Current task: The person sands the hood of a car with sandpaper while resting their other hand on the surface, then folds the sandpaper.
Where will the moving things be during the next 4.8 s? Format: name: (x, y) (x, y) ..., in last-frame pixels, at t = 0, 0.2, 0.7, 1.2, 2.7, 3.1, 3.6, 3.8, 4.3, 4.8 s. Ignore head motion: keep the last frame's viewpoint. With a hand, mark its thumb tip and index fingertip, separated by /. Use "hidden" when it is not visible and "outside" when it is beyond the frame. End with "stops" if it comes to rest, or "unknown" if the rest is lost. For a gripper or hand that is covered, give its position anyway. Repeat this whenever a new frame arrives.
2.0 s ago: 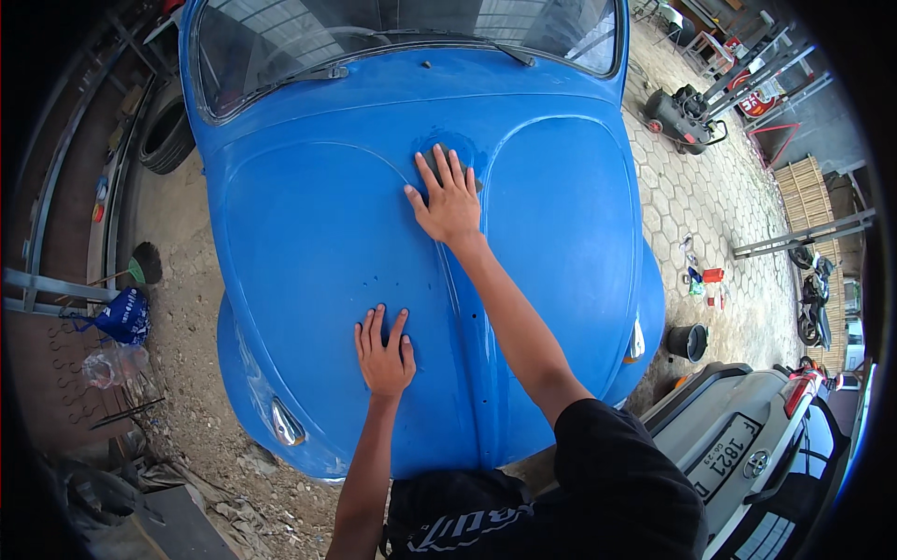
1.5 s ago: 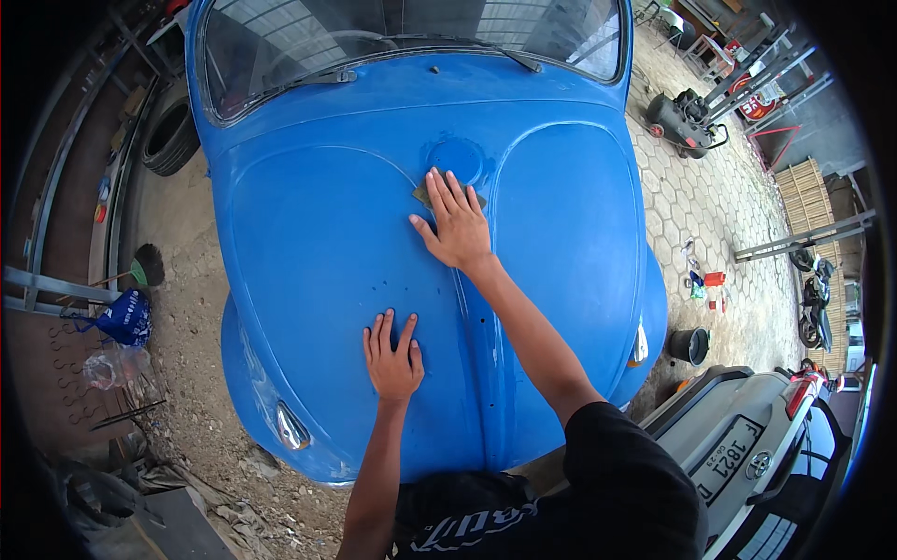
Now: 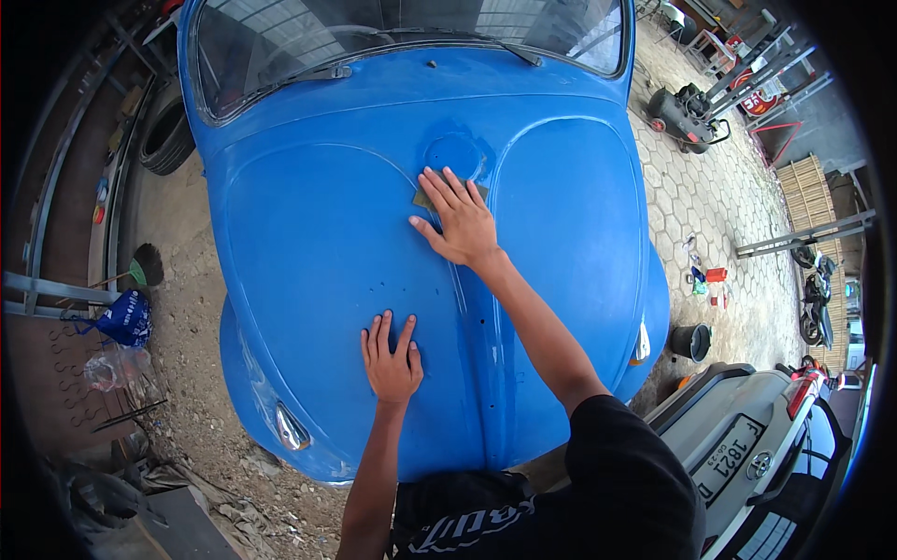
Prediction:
small grey-green sandpaper piece: (448, 197) (471, 151) (465, 194) (475, 268) (477, 268) (458, 203) (457, 178) (465, 230) (483, 291) (499, 398)
left hand: (412, 341)/(414, 316) (416, 338)/(419, 315) (411, 338)/(414, 314) (410, 332)/(413, 306) (415, 337)/(417, 310) (416, 335)/(419, 308) (419, 337)/(424, 310) (413, 333)/(417, 306) (412, 331)/(415, 305) (409, 316)/(414, 291)
right hand: (416, 207)/(432, 163) (424, 168)/(444, 131) (430, 213)/(446, 173) (452, 287)/(451, 255) (462, 268)/(467, 237) (446, 213)/(451, 180) (442, 191)/(445, 159) (453, 237)/(457, 205) (468, 295)/(473, 265) (483, 393)/(490, 367)

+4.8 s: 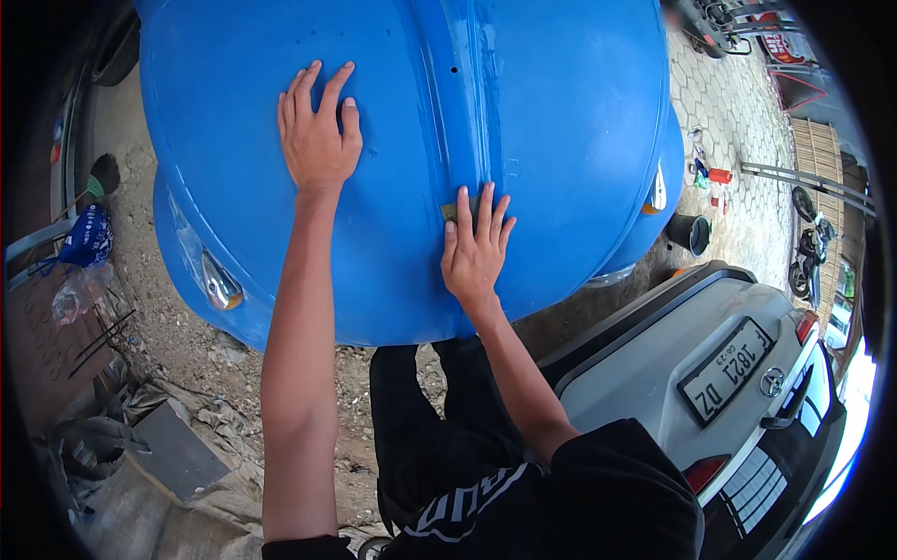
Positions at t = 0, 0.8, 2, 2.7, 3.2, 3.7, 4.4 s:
small grey-green sandpaper piece: (469, 218) (464, 228) (445, 25) (438, 32) (435, 38) (435, 22) outside
left hand: (342, 101)/(349, 68) (342, 205)/(337, 170) (341, 204)/(331, 170) (348, 211)/(340, 179) (345, 214)/(335, 180) unknown
right hand: (448, 211)/(457, 175) (442, 225)/(451, 192) (414, 40)/(429, 5) (411, 40)/(427, 5) (403, 48)/(410, 9) (404, 50)/(418, 11) (401, 12)/outside

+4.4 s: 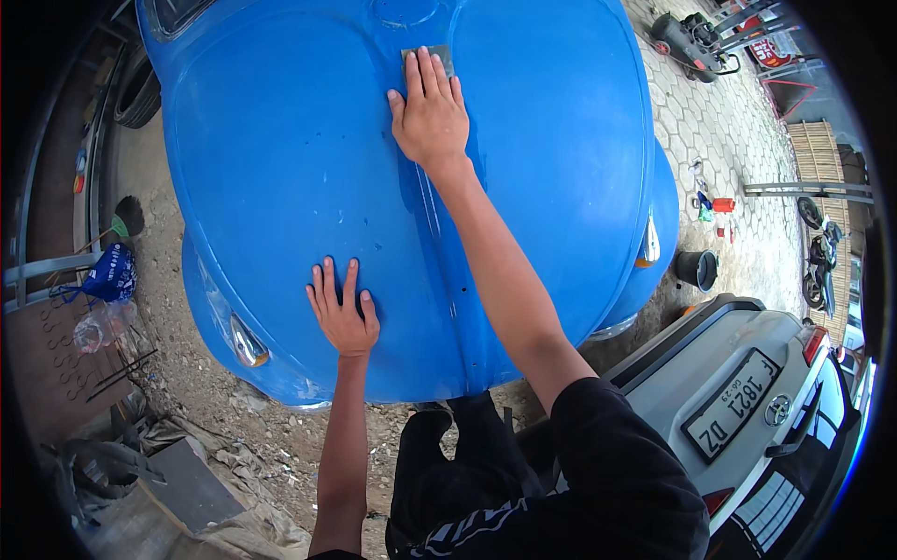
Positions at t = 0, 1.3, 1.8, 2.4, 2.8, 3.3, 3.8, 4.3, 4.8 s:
small grey-green sandpaper piece: (428, 70) (426, 117) (428, 31) (422, 47) (401, 38) (425, 22) (425, 17) (417, 47) (402, 35)
left hand: (360, 292)/(351, 263) (351, 169)/(345, 141) (356, 144)/(354, 120) (357, 147)/(354, 123) (359, 144)/(357, 121) (362, 144)/(362, 122) (362, 146)/(361, 125) (360, 145)/(357, 123) (355, 145)/(349, 124)
right hand: (395, 103)/(414, 65) (388, 142)/(419, 104) (390, 46)/(429, 22) (375, 65)/(414, 33) (364, 70)/(387, 32) (388, 48)/(409, 16) (394, 38)/(415, 9) (382, 65)/(412, 32) (363, 61)/(386, 23)

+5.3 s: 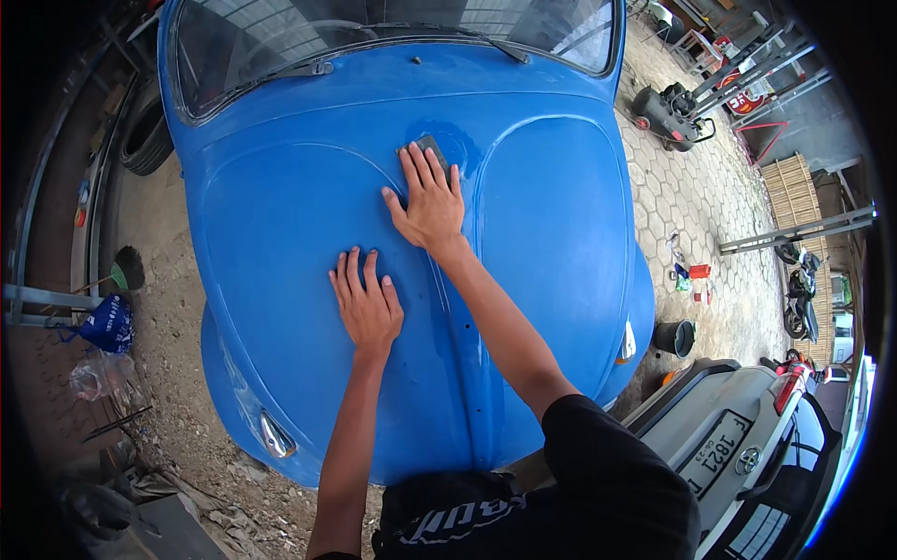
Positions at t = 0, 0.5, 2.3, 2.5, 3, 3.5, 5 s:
small grey-green sandpaper piece: (426, 158) (434, 163) (455, 286) (443, 226) (451, 292) (476, 422) (470, 369)
right hand: (387, 190)/(405, 149) (391, 198)/(414, 156) (417, 324)/(446, 281) (405, 251)/(435, 208) (420, 322)/(441, 281) (447, 441)/(463, 419) (441, 392)/(459, 362)

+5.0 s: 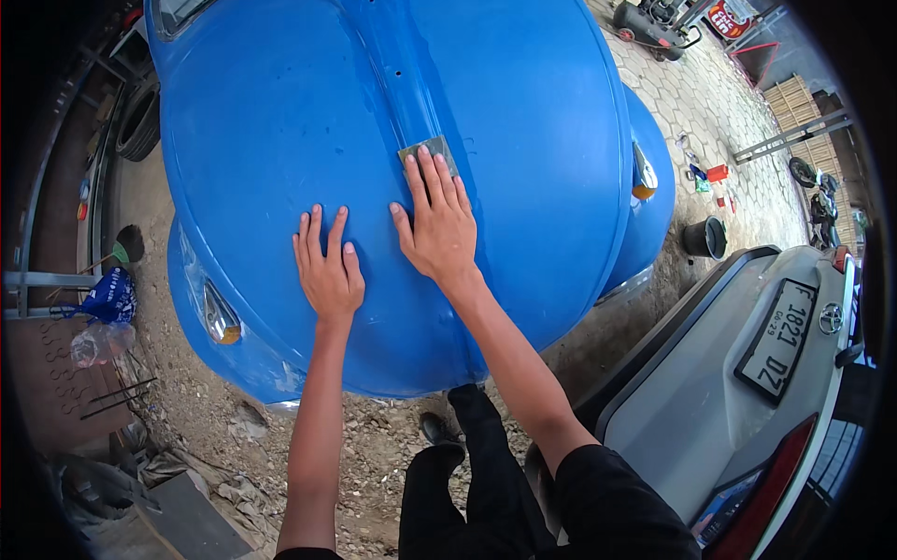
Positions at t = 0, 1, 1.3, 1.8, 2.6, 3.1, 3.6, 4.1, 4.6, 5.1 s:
small grey-green sandpaper piece: (430, 167) (419, 159) (394, 49) (439, 202) (475, 325) (415, 130) (470, 282) (481, 373) (474, 250) (426, 178)
left hand: (345, 243)/(342, 210) (354, 273)/(349, 240) (358, 278)/(354, 246) (347, 258)/(340, 223) (389, 339)/(377, 309) unknown
right hand: (399, 205)/(415, 159) (379, 197)/(400, 150) (356, 72)/(381, 39) (407, 235)/(421, 190) (443, 351)/(457, 322) (376, 156)/(392, 115) (436, 314)/(447, 276) (456, 382)/(464, 367) (437, 275)/(449, 237) (398, 212)/(404, 170)

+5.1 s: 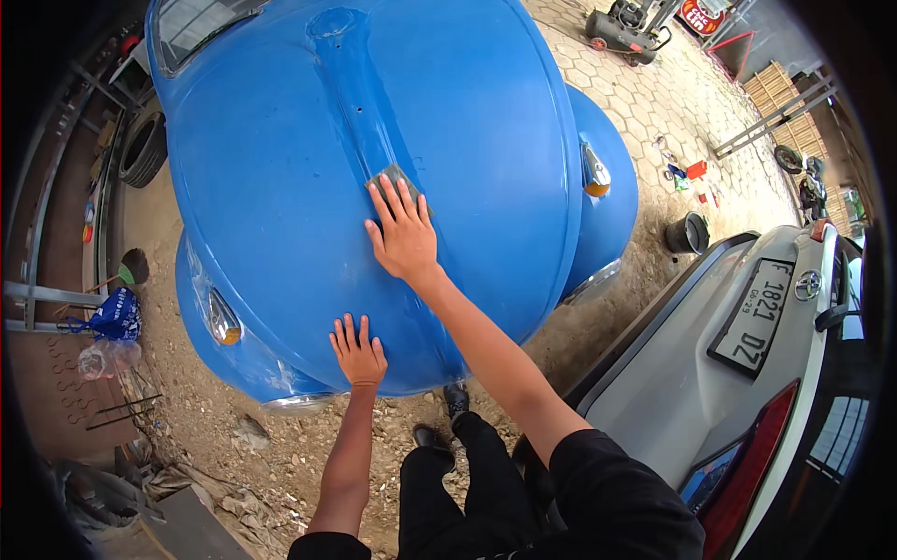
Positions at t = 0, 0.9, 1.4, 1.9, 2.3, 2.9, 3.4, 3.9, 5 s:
small grey-green sandpaper piece: (394, 190) (376, 156) (376, 128) (364, 134) (372, 177) (379, 187) (373, 156) (367, 126) (427, 321)
right hand: (371, 221)/(375, 185) (358, 187)/(362, 154) (356, 148)/(359, 118) (347, 163)/(339, 136) (360, 219)/(349, 183) (370, 224)/(362, 191) unknown

